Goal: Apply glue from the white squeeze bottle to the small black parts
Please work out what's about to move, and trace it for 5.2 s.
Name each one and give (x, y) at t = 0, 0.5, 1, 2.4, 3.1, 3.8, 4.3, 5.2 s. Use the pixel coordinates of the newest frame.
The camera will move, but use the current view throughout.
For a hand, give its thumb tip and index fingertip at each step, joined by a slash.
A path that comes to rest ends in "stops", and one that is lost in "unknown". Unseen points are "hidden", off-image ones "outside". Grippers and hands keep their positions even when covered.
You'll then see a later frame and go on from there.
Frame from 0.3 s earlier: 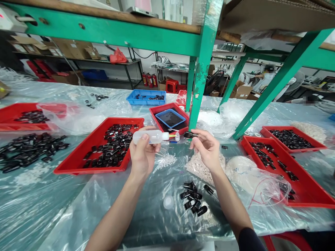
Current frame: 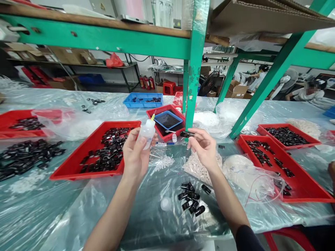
squeeze bottle with yellow nozzle: (147, 132) (151, 176) (150, 184) stops
small black plastic part: (187, 135) (204, 132) (207, 130) (183, 136) (179, 138) (177, 143) (179, 144) (191, 139)
left hand: (146, 137)/(145, 131) (159, 178)/(150, 172) (137, 183)/(127, 176) (171, 158)/(168, 155) (168, 140)/(167, 140) (171, 143)/(171, 143) (173, 145)/(172, 145) (166, 211)/(164, 197)
right hand: (189, 137)/(188, 131) (207, 134)/(203, 129) (209, 133)/(207, 127) (186, 137)/(182, 132) (181, 140)/(178, 135) (179, 145)/(176, 140) (182, 145)/(178, 143) (191, 143)/(183, 136)

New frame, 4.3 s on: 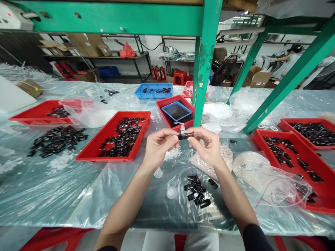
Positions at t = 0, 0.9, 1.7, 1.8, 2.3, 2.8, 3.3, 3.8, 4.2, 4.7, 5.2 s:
squeeze bottle with white nozzle: (172, 192) (169, 196) (160, 134) (162, 128) (160, 126) (159, 129) (159, 132) (156, 136) (153, 138) (153, 135) (153, 139)
small black plastic part: (185, 136) (198, 132) (190, 134) (190, 134) (183, 136) (182, 136) (182, 136) (181, 139) (180, 140) (178, 140) (178, 143)
left hand: (179, 137)/(178, 137) (172, 199)/(170, 186) (154, 136)/(159, 126) (155, 127)/(161, 124) (153, 118)/(158, 128) (154, 119)/(163, 126) (156, 124)/(162, 128) (156, 130)/(160, 132) stops
right hand: (188, 138)/(184, 135) (198, 136)/(190, 128) (186, 138)/(184, 138) (185, 138)/(183, 138) (178, 140)/(177, 138) (176, 141)/(177, 142) (178, 141)/(178, 142) (176, 142)/(174, 139) (175, 144)/(172, 141) (173, 145)/(173, 144) (173, 146)/(171, 143)

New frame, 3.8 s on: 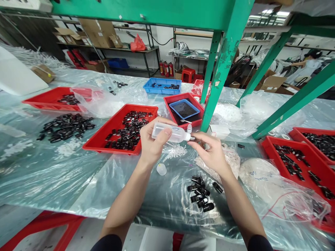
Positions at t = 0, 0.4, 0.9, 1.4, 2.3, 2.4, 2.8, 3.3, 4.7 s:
squeeze bottle with white nozzle: (171, 133) (168, 135) (168, 132) (167, 137) (164, 140) (164, 140) (164, 141) (163, 142) (160, 138)
left hand: (172, 128)/(173, 129) (170, 130)/(173, 130) (170, 128)/(173, 129) (170, 130)/(173, 131) (171, 134)/(173, 133) (172, 134)/(173, 134) (173, 136)/(173, 135) (173, 137)/(172, 134) (162, 132)/(168, 132)

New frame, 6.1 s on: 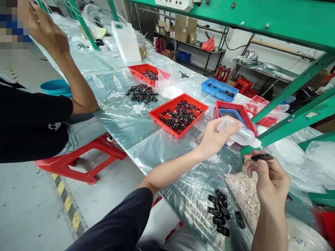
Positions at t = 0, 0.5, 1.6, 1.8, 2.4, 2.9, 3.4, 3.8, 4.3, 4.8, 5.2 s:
squeeze bottle with white nozzle: (238, 132) (244, 139) (247, 146) (249, 147) (250, 147) (249, 147) (248, 138) (247, 145) (247, 147) stops
left hand: (246, 122)/(242, 131) (253, 134)/(249, 137) (257, 144)/(253, 142) (262, 147)/(254, 143) (263, 147)/(254, 144) (259, 146)/(251, 142) (257, 129)/(248, 134) (253, 140)/(247, 139) (254, 143)/(249, 142) (261, 148)/(255, 146) (259, 145)/(252, 143)
right hand: (259, 158)/(253, 154) (251, 160)/(248, 153) (259, 160)/(255, 152) (259, 161)/(254, 152) (257, 161)/(255, 152) (259, 162)/(256, 153) (261, 162)/(258, 155) (260, 162)/(257, 155) (260, 162)/(257, 154) (259, 162)/(256, 155) (257, 162)/(255, 155)

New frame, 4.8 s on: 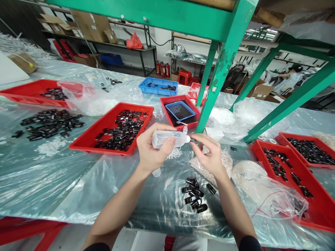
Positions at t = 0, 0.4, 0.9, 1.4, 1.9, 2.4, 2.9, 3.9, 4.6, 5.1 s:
squeeze bottle with white nozzle: (170, 139) (170, 138) (166, 131) (171, 125) (167, 123) (172, 127) (180, 138) (180, 139) (175, 127) (171, 150)
small black plastic part: (194, 141) (194, 141) (196, 142) (204, 140) (203, 135) (204, 135) (205, 137) (207, 137) (210, 138) (216, 135)
left hand: (176, 135)/(176, 133) (172, 133)/(175, 131) (156, 122)/(169, 124) (163, 124)/(174, 120) (163, 119)/(172, 121) (166, 123)/(171, 125) (182, 137)/(181, 133) (185, 140)/(182, 134) (175, 132)/(173, 123) (175, 163)/(171, 142)
right hand: (191, 142)/(186, 138) (190, 143)/(186, 138) (193, 141)/(188, 138) (200, 142)/(195, 140) (203, 135)/(196, 138) (202, 138)/(200, 132) (202, 140)/(203, 133) (201, 139)/(203, 133) (204, 140)/(208, 137) (213, 136)/(207, 134)

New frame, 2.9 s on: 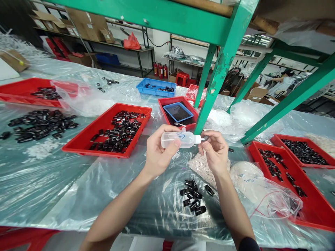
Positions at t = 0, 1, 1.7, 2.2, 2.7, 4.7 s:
squeeze bottle with white nozzle: (180, 140) (180, 141) (175, 129) (171, 152) (168, 198) (169, 198)
small black plastic part: (205, 139) (206, 139) (209, 140) (215, 137) (221, 137) (248, 132)
left hand: (181, 139)/(180, 134) (185, 141)/(181, 135) (175, 133)/(173, 125) (174, 165)/(171, 143) (176, 200)/(169, 191) (234, 133)/(230, 132)
right hand: (202, 141)/(203, 135) (200, 141)/(202, 135) (203, 142)/(207, 138) (213, 138)/(207, 136) (221, 137)/(209, 140) (248, 132)/(233, 129)

